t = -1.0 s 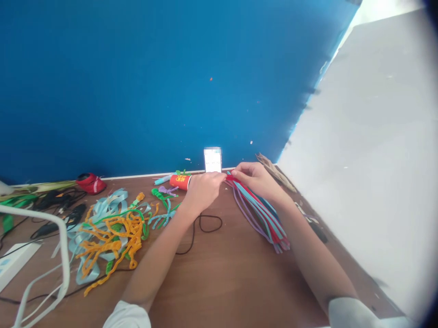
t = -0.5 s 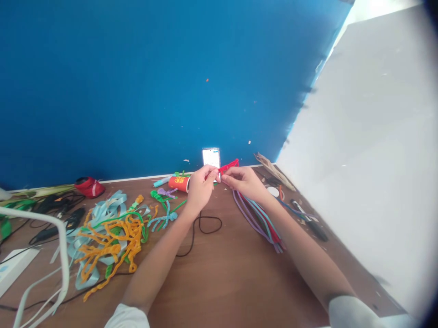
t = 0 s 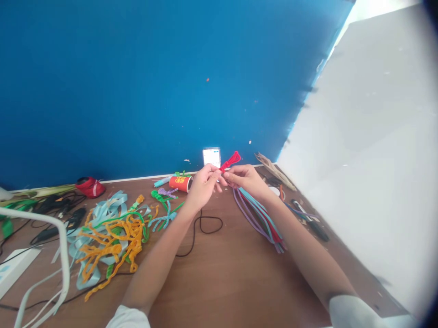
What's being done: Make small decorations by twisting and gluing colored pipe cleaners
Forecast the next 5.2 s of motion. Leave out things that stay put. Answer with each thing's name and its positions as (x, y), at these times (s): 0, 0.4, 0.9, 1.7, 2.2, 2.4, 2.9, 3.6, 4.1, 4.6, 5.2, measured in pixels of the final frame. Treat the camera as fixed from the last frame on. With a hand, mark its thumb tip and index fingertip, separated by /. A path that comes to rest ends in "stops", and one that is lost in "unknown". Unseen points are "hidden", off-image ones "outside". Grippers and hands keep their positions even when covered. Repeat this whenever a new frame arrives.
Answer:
looped red pipe cleaner bundle: (225, 167) (225, 170) (229, 177) (226, 170) (233, 179) (243, 194) (230, 172) (228, 171) (229, 190) (226, 169) (234, 186)
left hand: (223, 170)/(221, 176) (223, 172)/(222, 180) (229, 177)/(225, 187) (225, 172)/(224, 180) (232, 181)/(230, 190) (236, 191)/(231, 202) (226, 174)/(224, 180) (225, 175)/(221, 181) (224, 190)/(217, 197) (221, 169)/(218, 181) (228, 184)/(225, 195)
right hand: (224, 175)/(226, 183) (224, 178)/(224, 179) (232, 177)/(232, 178) (231, 173)/(234, 178) (237, 168)/(241, 174) (242, 164)/(248, 172) (236, 166)/(235, 178) (227, 178)/(231, 186) (226, 177)/(233, 187) (229, 178)/(234, 186) (238, 167)/(242, 178)

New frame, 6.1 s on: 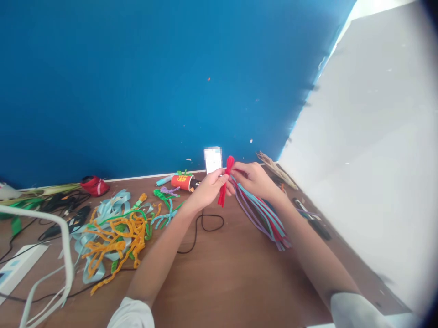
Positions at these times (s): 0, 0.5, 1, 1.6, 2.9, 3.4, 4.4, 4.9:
looped red pipe cleaner bundle: (227, 176) (219, 171) (227, 171) (229, 173) (231, 174) (227, 166) (224, 174) (227, 170)
left hand: (231, 173)/(231, 179) (223, 168)/(222, 174) (230, 174)/(229, 174) (231, 174)/(233, 173) (227, 178)/(226, 181) (226, 168)/(222, 180) (220, 177)/(217, 187) (224, 173)/(219, 185)
right hand: (233, 172)/(233, 179) (233, 170)/(240, 181) (241, 161)/(243, 173) (239, 170)/(238, 178) (237, 175)/(238, 182) (230, 171)/(231, 177) (229, 176)/(229, 182) (228, 172)/(229, 177)

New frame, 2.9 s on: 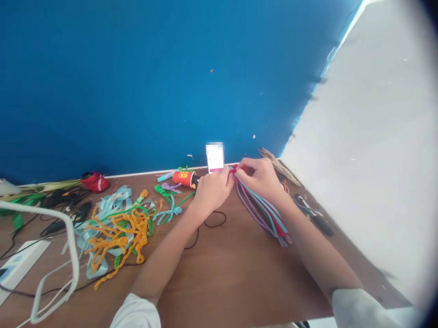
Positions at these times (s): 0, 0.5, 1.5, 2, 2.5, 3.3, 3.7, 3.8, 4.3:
looped red pipe cleaner bundle: (234, 170) (231, 162) (227, 170) (230, 166) (227, 203) (234, 165) (233, 182) (235, 185) (238, 171)
left hand: (230, 174)/(228, 177) (229, 164)/(225, 177) (223, 174)/(220, 183) (228, 169)/(223, 181) (217, 204)/(210, 205) (231, 170)/(228, 183) (234, 180)/(225, 193) (237, 181)/(226, 196) (245, 177)/(244, 183)
right hand: (241, 171)/(242, 178) (233, 167)/(234, 173) (232, 173)/(232, 178) (232, 168)/(232, 173) (229, 195)/(230, 201) (233, 169)/(233, 170) (238, 182)/(238, 182) (239, 184)/(240, 184) (241, 175)/(242, 175)

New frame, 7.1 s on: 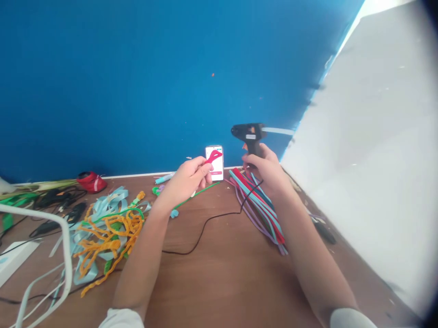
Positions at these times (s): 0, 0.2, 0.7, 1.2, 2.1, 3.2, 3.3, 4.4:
looped red pipe cleaner bundle: (211, 159) (209, 159) (222, 163) (224, 164) (228, 165) (224, 162) (223, 161) (224, 166)
black hot glue gun: (251, 138) (256, 147) (257, 144) (247, 149) (244, 151) (245, 150) (247, 149) (236, 154)
left hand: (214, 164)/(210, 176) (211, 162)/(210, 174) (221, 165)/(223, 175) (228, 169)/(221, 170) (228, 170)/(225, 169) (222, 166)/(222, 165) (222, 166)/(222, 164) (222, 167)/(219, 168)
right hand: (242, 157)/(246, 153) (241, 156)/(246, 159) (235, 155)/(240, 154) (225, 162)/(234, 159) (229, 165)/(232, 160) (227, 161)/(229, 158) (227, 160)/(231, 156) (229, 167)/(231, 157)

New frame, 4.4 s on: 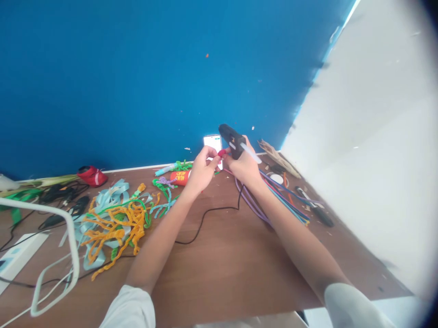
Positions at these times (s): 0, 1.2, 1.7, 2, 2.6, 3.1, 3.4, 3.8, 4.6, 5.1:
looped red pipe cleaner bundle: (222, 154) (217, 170) (223, 169) (219, 173) (221, 169) (223, 168) (224, 169) stops
left hand: (220, 155)/(216, 157) (216, 159)/(220, 160) (221, 161)/(224, 159) (215, 162)/(216, 163) (220, 158)/(215, 159) (220, 159)/(218, 156) (221, 159)/(211, 150) (223, 160)/(213, 151) (222, 158)/(221, 160) (221, 157)/(220, 160)
right hand: (227, 155)/(229, 145) (227, 158)/(226, 142) (228, 157)/(228, 142) (227, 158)/(225, 141) (227, 157)/(224, 141) (226, 154)/(225, 143) (224, 155)/(222, 156) (223, 158)/(223, 154) (228, 156)/(224, 147) (229, 153)/(230, 134)

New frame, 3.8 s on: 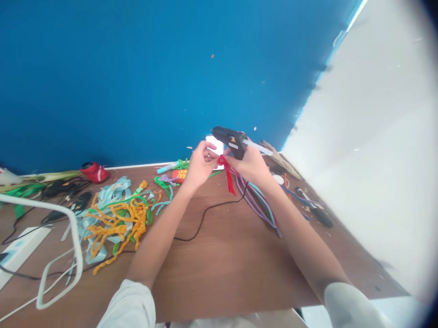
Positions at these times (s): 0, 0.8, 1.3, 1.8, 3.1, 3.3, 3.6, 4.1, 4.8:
looped red pipe cleaner bundle: (227, 168) (227, 167) (228, 167) (220, 153) (219, 149) (223, 149) (226, 150) stops
black hot glue gun: (231, 141) (233, 140) (236, 137) (250, 131) (242, 137) (245, 136) (245, 136) (236, 140) (236, 140)
left hand: (225, 159)/(215, 150) (225, 157)/(223, 159) (224, 156)/(223, 159) (227, 154)/(228, 158) (220, 152)/(219, 152) (223, 154)/(223, 149) (223, 155)/(224, 154) (222, 160)/(223, 148) (225, 160)/(227, 146)
right hand: (226, 157)/(225, 153) (230, 155)/(226, 146) (231, 153)/(233, 134) (234, 146)/(233, 146) (229, 148)/(235, 152) (227, 147)/(238, 149) (228, 150)/(237, 149) (227, 153)/(230, 150) (230, 153)/(231, 150)

